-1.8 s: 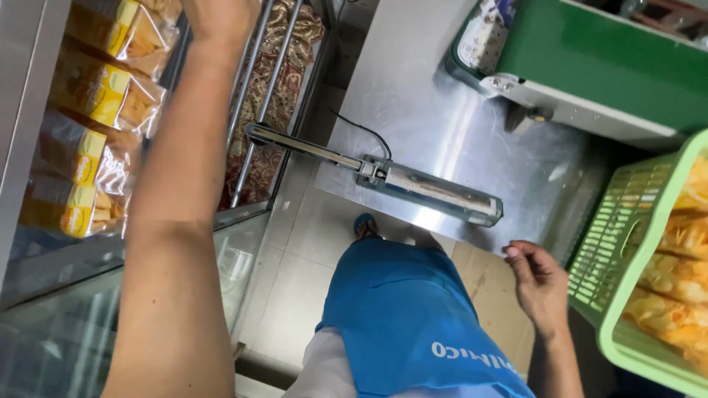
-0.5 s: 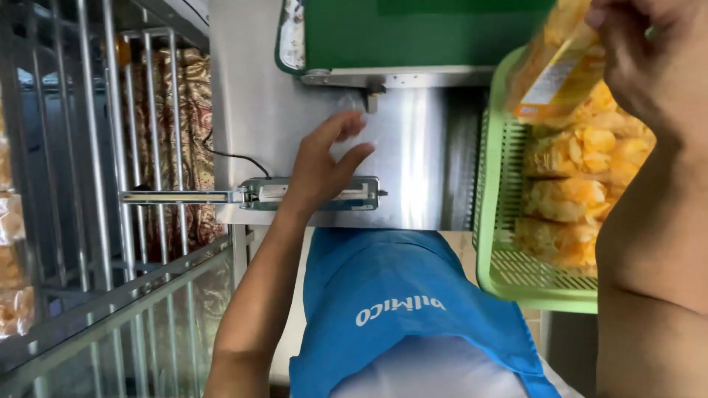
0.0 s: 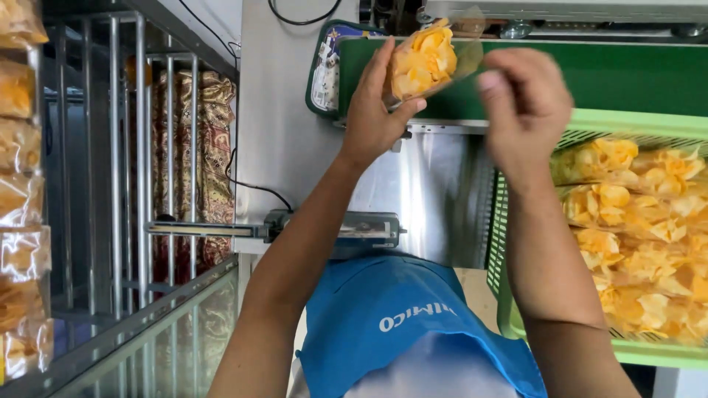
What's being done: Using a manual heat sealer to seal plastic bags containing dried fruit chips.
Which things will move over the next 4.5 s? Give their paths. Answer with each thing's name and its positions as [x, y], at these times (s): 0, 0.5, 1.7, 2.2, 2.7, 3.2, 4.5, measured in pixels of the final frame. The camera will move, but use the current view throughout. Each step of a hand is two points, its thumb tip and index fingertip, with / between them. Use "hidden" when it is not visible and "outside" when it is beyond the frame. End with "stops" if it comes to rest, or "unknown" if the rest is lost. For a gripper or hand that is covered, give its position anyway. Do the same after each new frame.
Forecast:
clear bag of fruit chips with yellow label: [426, 62] [416, 53] [419, 82] [417, 78] [404, 64] [412, 46] [408, 80]
left hand: [420, 102]/[389, 38] [439, 108]/[371, 13] [426, 120]/[404, 22] [422, 118]/[391, 25] [390, 91]/[384, 61] [396, 77]/[388, 61] [403, 101]/[403, 102]
right hand: [478, 77]/[483, 59] [399, 96]/[424, 35] [444, 53]/outside [450, 41]/outside [421, 90]/[421, 65] [427, 69]/[426, 59] [422, 108]/[423, 104]

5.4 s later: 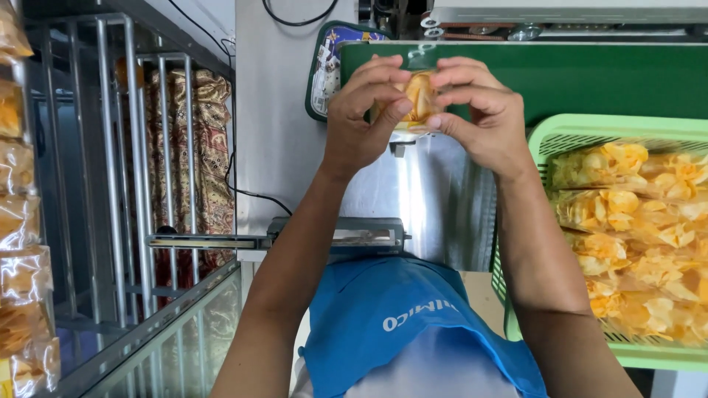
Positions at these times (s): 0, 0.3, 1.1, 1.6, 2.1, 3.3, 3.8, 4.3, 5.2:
clear bag of fruit chips with yellow label: [416, 99] [410, 109] [401, 114] [404, 115] [410, 94] [417, 100] [421, 104] [421, 101] [428, 97]
left hand: [410, 99]/[409, 98] [398, 84]/[401, 88] [380, 75]/[382, 80] [385, 80]/[387, 85] [385, 78]/[388, 81] [417, 89]/[415, 81] [410, 81]/[406, 67] [419, 73]/[415, 48] [430, 69]/[424, 70]
right hand: [428, 120]/[434, 99] [434, 120]/[437, 98] [415, 87]/[421, 73] [421, 88]/[419, 83] [414, 102]/[429, 89] [427, 92]/[425, 79] [431, 88]/[451, 43] [436, 80]/[460, 53] [455, 84]/[467, 49]

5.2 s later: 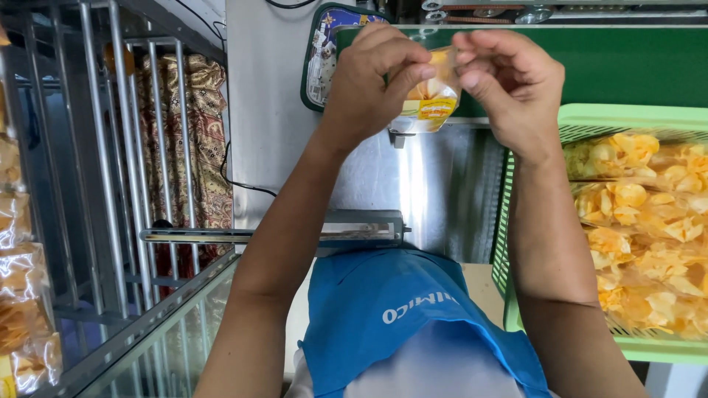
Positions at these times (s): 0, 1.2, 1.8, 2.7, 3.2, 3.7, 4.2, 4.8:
clear bag of fruit chips with yellow label: [429, 94] [420, 84] [436, 86] [430, 72] [438, 80] [437, 85] [439, 73] [430, 71]
left hand: [432, 64]/[426, 65] [427, 85]/[417, 62] [432, 70]/[430, 74] [421, 80]/[407, 81] [431, 64]/[432, 59] [437, 70]/[434, 62] [431, 79]/[424, 74] [421, 47]/[420, 47]
right hand: [458, 79]/[471, 42] [434, 88]/[440, 90] [443, 74]/[478, 30] [456, 72]/[452, 73] [453, 71]/[460, 58] [451, 71]/[452, 60] [454, 91]/[471, 86] [446, 59]/[463, 61]

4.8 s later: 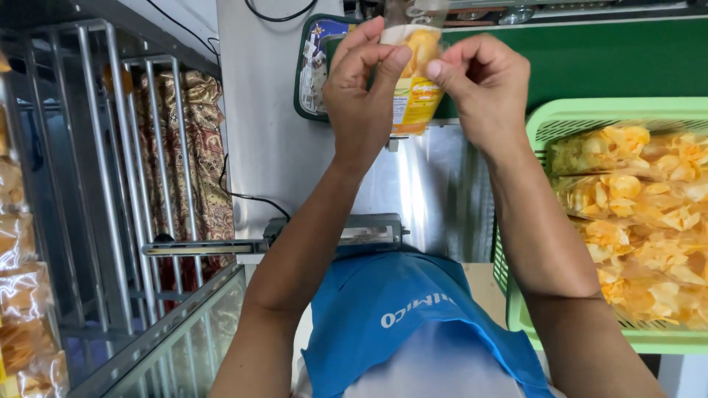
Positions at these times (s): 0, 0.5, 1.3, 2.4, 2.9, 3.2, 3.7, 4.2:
clear bag of fruit chips with yellow label: [414, 75] [409, 61] [411, 58] [406, 70] [396, 80] [391, 79] [395, 81] [407, 90]
left hand: [403, 52]/[402, 53] [389, 70]/[386, 69] [387, 79]/[390, 78] [358, 57]/[363, 53] [403, 119]/[370, 90] [390, 115]/[377, 97] [386, 113]/[386, 105] [404, 109]/[401, 108]
right hand: [429, 63]/[446, 63] [424, 81]/[441, 73] [431, 76]/[431, 75] [428, 99]/[432, 75] [414, 108]/[426, 79] [417, 101]/[423, 89] [422, 99]/[425, 92] [421, 100]/[421, 96]

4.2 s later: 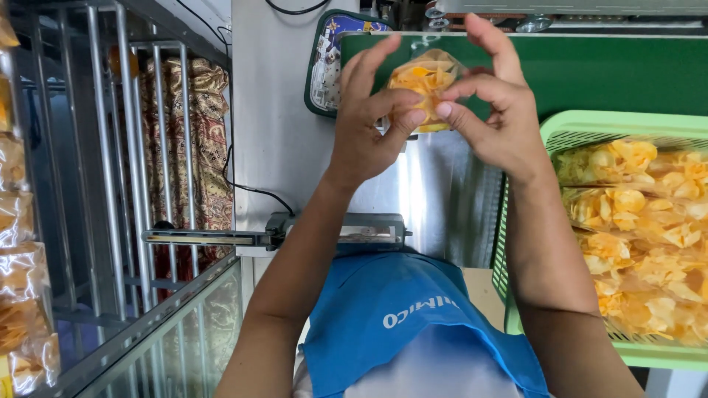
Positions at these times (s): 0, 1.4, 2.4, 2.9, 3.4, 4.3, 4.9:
clear bag of fruit chips with yellow label: [425, 88] [424, 89] [434, 90] [436, 90] [439, 95] [414, 199] [365, 209]
left hand: [420, 108]/[417, 107] [397, 68]/[415, 49] [435, 71]/[421, 58] [425, 60]/[420, 58] [434, 75]/[428, 76] [406, 171]/[404, 172] [359, 214]/[356, 209]
right hand: [438, 100]/[439, 96] [443, 70]/[455, 51] [451, 60]/[461, 43] [459, 52]/[461, 47] [463, 60]/[465, 63] [440, 175]/[437, 167] [384, 224]/[377, 228]

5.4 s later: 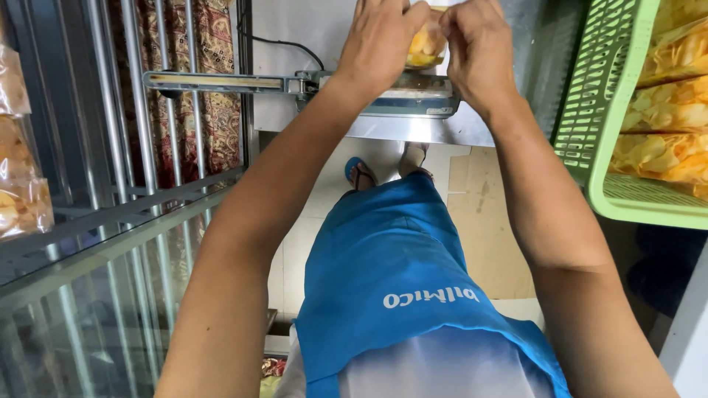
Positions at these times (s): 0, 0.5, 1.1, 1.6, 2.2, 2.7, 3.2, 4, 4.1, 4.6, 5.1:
clear bag of fruit chips with yellow label: [427, 40] [423, 13] [421, 14] [418, 47] [414, 60] [411, 66] [415, 56] [416, 53] [419, 52] [414, 53] [413, 51]
blue-grey heat sealer lever arm: [217, 83] [217, 83] [217, 83] [217, 83] [217, 83] [217, 83] [217, 83] [249, 78] [317, 60] [370, 91] [369, 91]
left hand: [417, 12]/[406, 16] outside [398, 54]/[405, 51] [384, 90]/[398, 85] [390, 109]/[399, 93] [388, 129]/[405, 97] [392, 128]/[409, 98] [396, 130]/[414, 94] [395, 134]/[415, 96] stops
right hand: [458, 26]/[447, 34] outside [441, 54]/[435, 51] [431, 93]/[422, 90] [422, 96]/[419, 92] [420, 101]/[418, 96] [423, 100]/[410, 91] [287, 107]/[274, 74] [324, 112]/[323, 69] [442, 57]/[446, 60] [435, 57]/[445, 59]

